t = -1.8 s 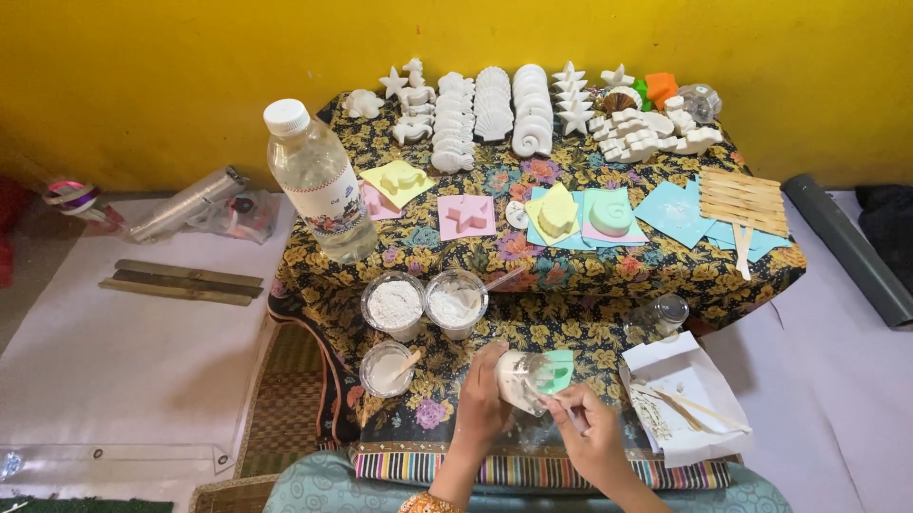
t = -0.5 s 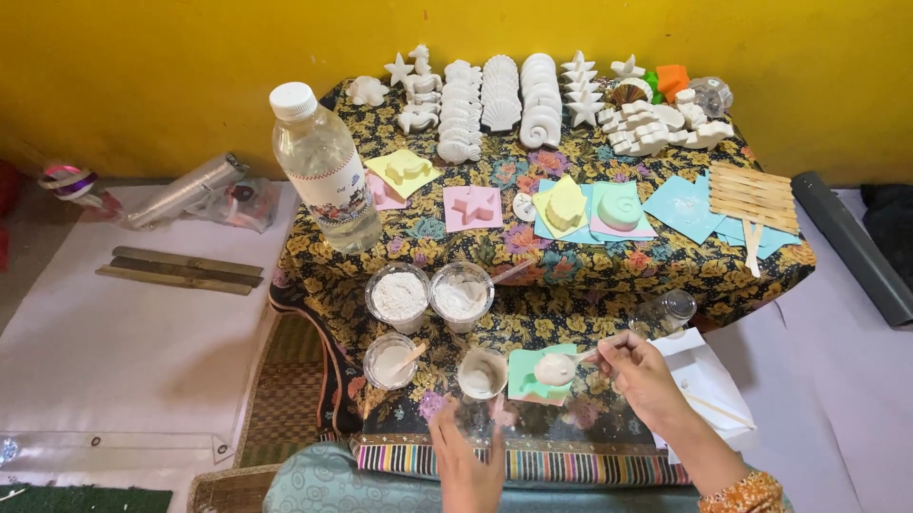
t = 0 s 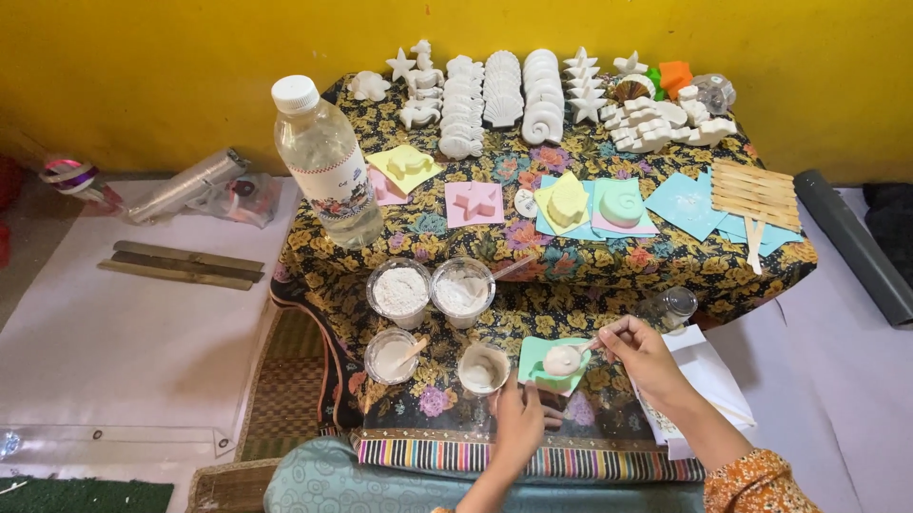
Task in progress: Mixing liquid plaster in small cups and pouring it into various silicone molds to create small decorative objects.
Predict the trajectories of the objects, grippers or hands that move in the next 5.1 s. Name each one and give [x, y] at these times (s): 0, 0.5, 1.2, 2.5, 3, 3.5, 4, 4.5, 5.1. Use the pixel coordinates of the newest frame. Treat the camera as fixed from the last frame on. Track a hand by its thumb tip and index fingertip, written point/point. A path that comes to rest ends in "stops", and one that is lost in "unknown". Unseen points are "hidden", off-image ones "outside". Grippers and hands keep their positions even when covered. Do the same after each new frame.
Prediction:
clear plastic mixing cup with plaster: [482, 370] [482, 370] [482, 370] [482, 370] [481, 375] [490, 381] [503, 385] [518, 380] [462, 362]
small plaster-coated plastic spoon: [578, 353] [570, 359] [563, 363] [570, 362] [587, 345] [492, 380] [516, 394] [543, 391] [581, 343]
left hand: [533, 384]/[523, 366] [533, 380]/[523, 356] [534, 380]/[529, 358] [532, 377]/[530, 356] [494, 416]/[460, 401] [503, 400]/[482, 356] [499, 393]/[484, 357] [497, 380]/[495, 349] [491, 423]/[447, 407]
right hand: [604, 335]/[602, 337] [588, 362]/[587, 355] [583, 371]/[577, 366] [597, 374]/[586, 365] [619, 348]/[620, 348] [507, 394]/[494, 387] [533, 404]/[517, 393] [555, 398]/[563, 396] [607, 338]/[610, 343]

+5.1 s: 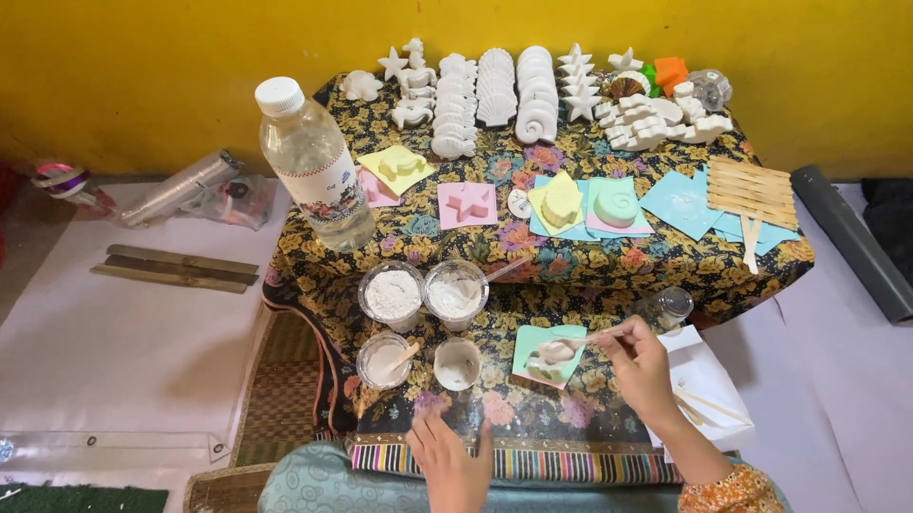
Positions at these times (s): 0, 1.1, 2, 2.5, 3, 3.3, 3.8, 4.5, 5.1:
small plaster-coated plastic spoon: [576, 343] [560, 354] [573, 351] [570, 349] [575, 348] [577, 345] [579, 345] [583, 346] [592, 329]
left hand: [488, 425]/[443, 410] [520, 364]/[519, 351] [519, 359]/[521, 341] [519, 357]/[519, 340] [516, 356]/[520, 338] [514, 355]/[517, 338] [515, 357]/[517, 339] [514, 358]/[517, 341] [522, 379]/[496, 340]
right hand: [603, 337]/[606, 342] [575, 353]/[568, 350] [601, 350]/[587, 342] [588, 347]/[578, 341] [593, 341]/[583, 338] [601, 342]/[588, 339] [600, 342]/[593, 340] [604, 349]/[594, 344] [622, 327]/[632, 322]

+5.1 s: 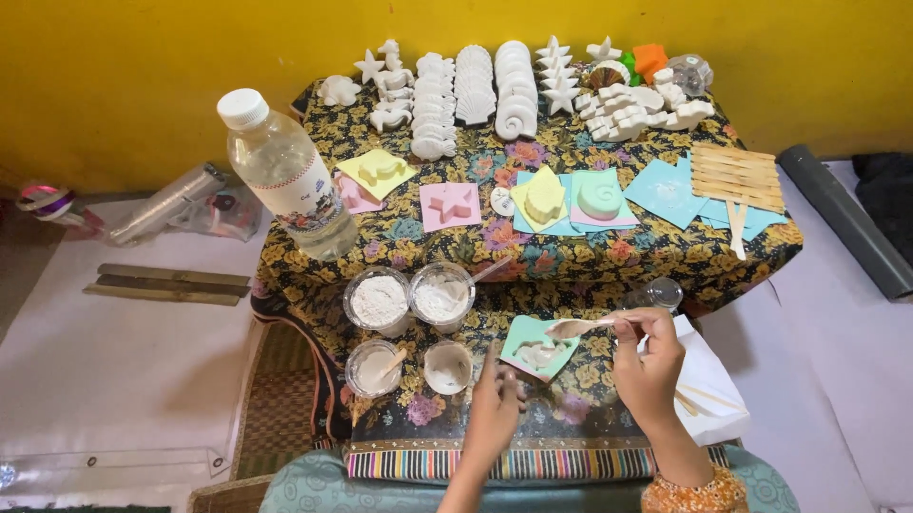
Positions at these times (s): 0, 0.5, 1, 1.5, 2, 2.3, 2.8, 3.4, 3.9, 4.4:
clear plastic mixing cup with plaster: [448, 368] [454, 364] [481, 366] [490, 377] [455, 357] stops
small plaster-coated plastic spoon: [585, 325] [457, 361] [494, 381] [514, 390] [573, 346] [556, 355] [557, 353] [565, 354] [570, 349] [577, 348]
left hand: [516, 376]/[490, 338] [471, 391]/[443, 361] [468, 399]/[456, 354] [461, 389]/[457, 347] [478, 393]/[425, 365] [504, 425]/[497, 401] [511, 360]/[508, 343] [512, 359]/[511, 341] [512, 358]/[508, 340] [510, 360]/[514, 343]
right hand: [614, 322]/[625, 317] [476, 375]/[459, 368] [505, 392]/[500, 392] [530, 402]/[540, 398] [602, 356]/[607, 363] [577, 373]/[576, 370] [580, 378]/[577, 367] [587, 358]/[578, 352] [596, 348]/[587, 346] [597, 343]/[590, 337]

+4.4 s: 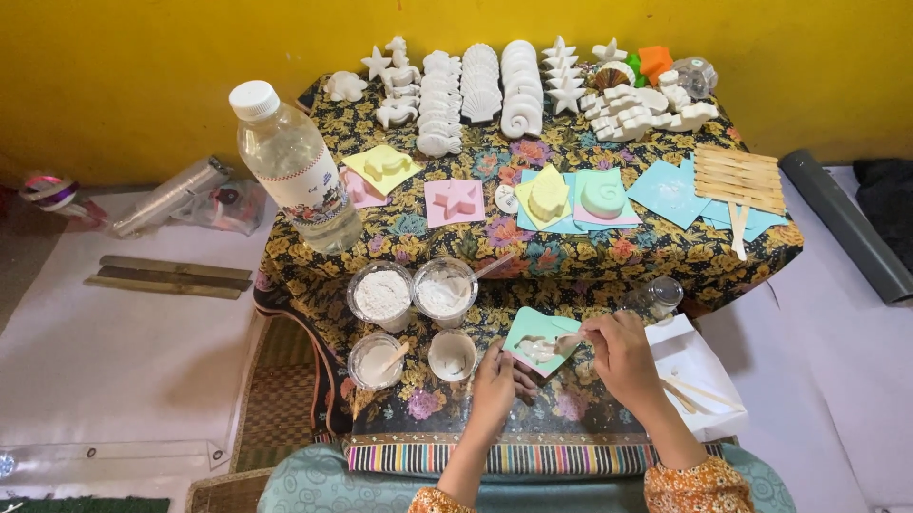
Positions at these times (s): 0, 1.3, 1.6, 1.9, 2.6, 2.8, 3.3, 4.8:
clear plastic mixing cup with plaster: [452, 356] [471, 367] [476, 394] [494, 402] [497, 407] [502, 407] [530, 387] [461, 369]
small plaster-coated plastic spoon: [572, 339] [468, 368] [472, 398] [500, 400] [514, 404] [511, 418] [544, 405] [542, 347]
left hand: [507, 353]/[511, 336] [491, 388]/[457, 346] [494, 401]/[477, 361] [514, 410]/[488, 366] [517, 397]/[486, 363] [523, 400]/[491, 364] [515, 375]/[510, 343] [519, 383]/[516, 357]
right hand: [592, 334]/[585, 329] [487, 385]/[476, 381] [493, 429]/[482, 423] [520, 428]/[523, 429] [531, 439]/[535, 441] [535, 452]/[540, 451] [550, 419]/[553, 419] [560, 347]/[557, 337]

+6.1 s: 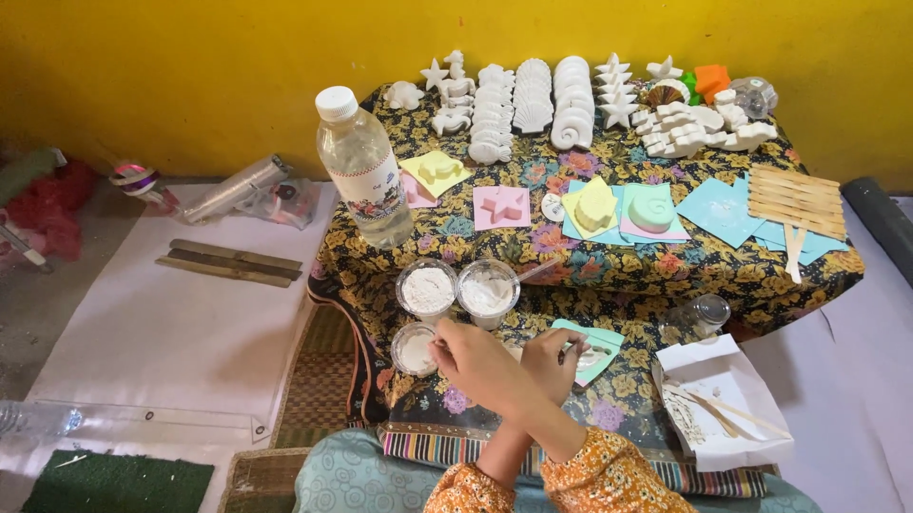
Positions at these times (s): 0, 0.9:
small plaster-coated plastic spoon: [568, 346] [575, 317]
wooden stirring stick: [434, 339] [616, 342]
left hand: [585, 343]/[584, 344] [577, 316]/[586, 320]
right hand: [436, 344]/[444, 352] [649, 337]/[641, 345]

